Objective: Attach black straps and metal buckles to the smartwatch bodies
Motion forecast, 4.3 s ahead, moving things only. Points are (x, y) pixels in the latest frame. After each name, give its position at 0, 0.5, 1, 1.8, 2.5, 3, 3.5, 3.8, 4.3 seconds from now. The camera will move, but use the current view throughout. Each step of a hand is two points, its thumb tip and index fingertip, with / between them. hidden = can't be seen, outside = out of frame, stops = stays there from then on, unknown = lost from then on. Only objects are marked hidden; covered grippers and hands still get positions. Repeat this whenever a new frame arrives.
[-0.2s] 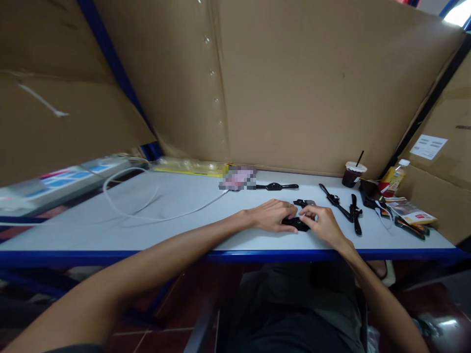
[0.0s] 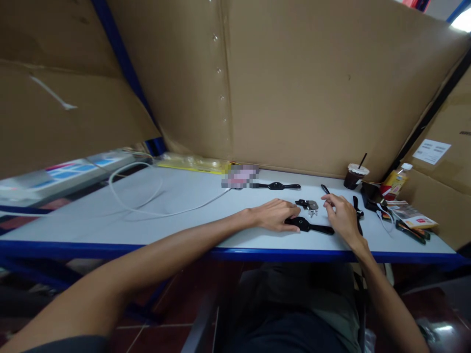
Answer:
small square metal plate: (312, 205) (312, 205) (319, 215) (320, 214) (314, 210) (310, 215) (309, 221) (308, 222) hidden
left hand: (301, 231)/(291, 222) (300, 231)/(292, 222) (300, 230)/(302, 216) (300, 230)/(298, 217) (290, 224)/(288, 225) (291, 222)/(292, 224) (292, 222)/(291, 223) (291, 222)/(291, 223) (291, 226)/(289, 220)
right hand: (326, 204)/(319, 202) (324, 209)/(313, 201) (325, 212)/(321, 207) (322, 219)/(324, 212) (316, 209)/(321, 215) (314, 210)/(315, 218) (312, 219)/(312, 222) (312, 218)/(311, 224) (318, 213)/(303, 209)

